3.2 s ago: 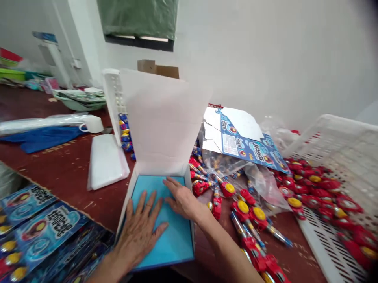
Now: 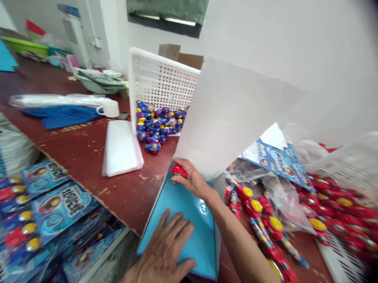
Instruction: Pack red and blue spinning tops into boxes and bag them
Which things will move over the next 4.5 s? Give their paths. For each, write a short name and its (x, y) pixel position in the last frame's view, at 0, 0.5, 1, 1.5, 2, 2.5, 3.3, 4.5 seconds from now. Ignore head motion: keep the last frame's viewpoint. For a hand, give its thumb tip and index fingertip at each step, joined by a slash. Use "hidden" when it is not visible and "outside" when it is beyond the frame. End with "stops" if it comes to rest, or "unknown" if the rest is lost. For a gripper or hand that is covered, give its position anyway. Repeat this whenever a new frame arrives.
red spinning top: (180, 171) (172, 168) (174, 167) stops
red spinning top: hidden (219, 195) (266, 175) (194, 172) (198, 173) (190, 176) (173, 169) (173, 169)
red spinning top: (234, 202) (234, 202) (234, 202) (234, 202) (234, 202) (234, 202) (234, 214) (217, 186)
left hand: (195, 264)/(197, 227) (179, 237)/(183, 217) (176, 170)/(178, 156) (177, 164)/(178, 157) (176, 164)/(178, 157) (179, 164)/(179, 158) (183, 170)/(184, 158) (182, 170)/(181, 158)
right hand: (171, 178)/(172, 161) (224, 203)/(214, 187) (257, 179)/(273, 159) (190, 177)/(190, 161) (196, 176)/(198, 160) (186, 179)/(186, 164) (237, 214)/(228, 203) (214, 191)/(212, 173)

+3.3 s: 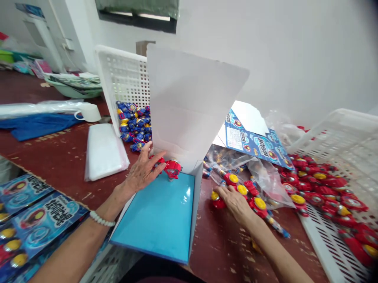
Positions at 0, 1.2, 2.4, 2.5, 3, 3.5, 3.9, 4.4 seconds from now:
red spinning top: (159, 164) (159, 163) (138, 164) (139, 163) (137, 163) stops
red spinning top: (219, 200) (193, 174) (174, 168) stops
red spinning top: hidden hidden (195, 156) (195, 156) (191, 156) (202, 164) (110, 182) (135, 188)
left hand: (164, 164)/(166, 153) (164, 164)/(164, 153) (140, 159)/(142, 152) (139, 158)/(142, 152) (141, 158)/(142, 151) (164, 181)/(155, 155) (129, 183)/(122, 168) (147, 188)/(148, 178)
right hand: (223, 200)/(214, 191) (193, 180)/(191, 163) (221, 166)/(218, 158) (213, 163)/(210, 155) (196, 163)/(197, 156) (203, 176)/(204, 169) (196, 174)/(196, 163) unknown

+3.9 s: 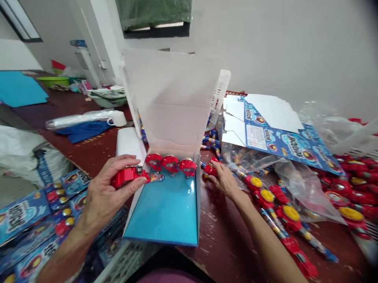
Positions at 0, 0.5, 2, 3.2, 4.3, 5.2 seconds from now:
red spinning top: (130, 177) (151, 184) (159, 173) (165, 171) (161, 178) (165, 177)
red spinning top: (210, 171) hidden (229, 193) (191, 193) (152, 205) (155, 198)
left hand: (146, 178)/(140, 165) (162, 185)/(163, 175) (169, 175)/(169, 168) (174, 177)/(173, 172) (139, 195)/(148, 176) (162, 200)/(167, 177)

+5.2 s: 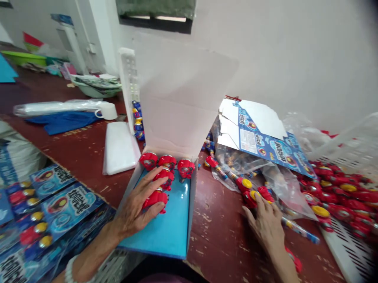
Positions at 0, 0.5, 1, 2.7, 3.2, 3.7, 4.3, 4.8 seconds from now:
white cardboard display box: (168, 153) (171, 150) (173, 148) (180, 150) stops
red spinning top: (165, 178) (173, 176) stops
red spinning top: (155, 200) (168, 197) stops
blue spinning top: hidden hidden hidden (152, 164) (144, 170) (160, 181) (156, 177) (153, 172)
blue spinning top: hidden hidden hidden hidden (236, 170) (229, 173) (199, 185) (195, 184)
right hand: (248, 206)/(256, 196) (206, 147)/(206, 137) (209, 146)/(212, 146) unknown

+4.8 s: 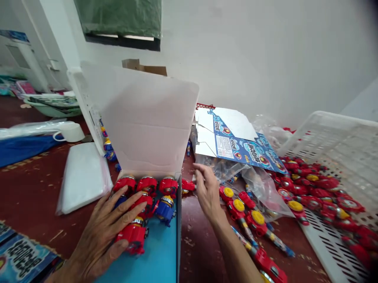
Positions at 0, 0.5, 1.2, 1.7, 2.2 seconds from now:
blue spinning top: hidden hidden (194, 228) (184, 237) (169, 257)
left hand: (133, 241)/(147, 203) (135, 238)/(148, 201) (158, 231)/(172, 206) (165, 219)/(169, 206) (84, 252)/(95, 222)
right hand: (193, 172)/(188, 165) (177, 159)/(179, 158) (175, 259)/(200, 216) (177, 244)/(191, 216) (167, 270)/(169, 238)

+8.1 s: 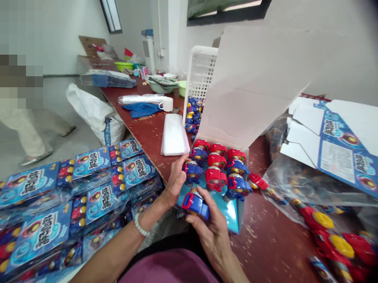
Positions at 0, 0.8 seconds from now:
blue spinning top: (196, 204) (199, 190)
right hand: (195, 212)/(205, 187) (193, 199)/(203, 173)

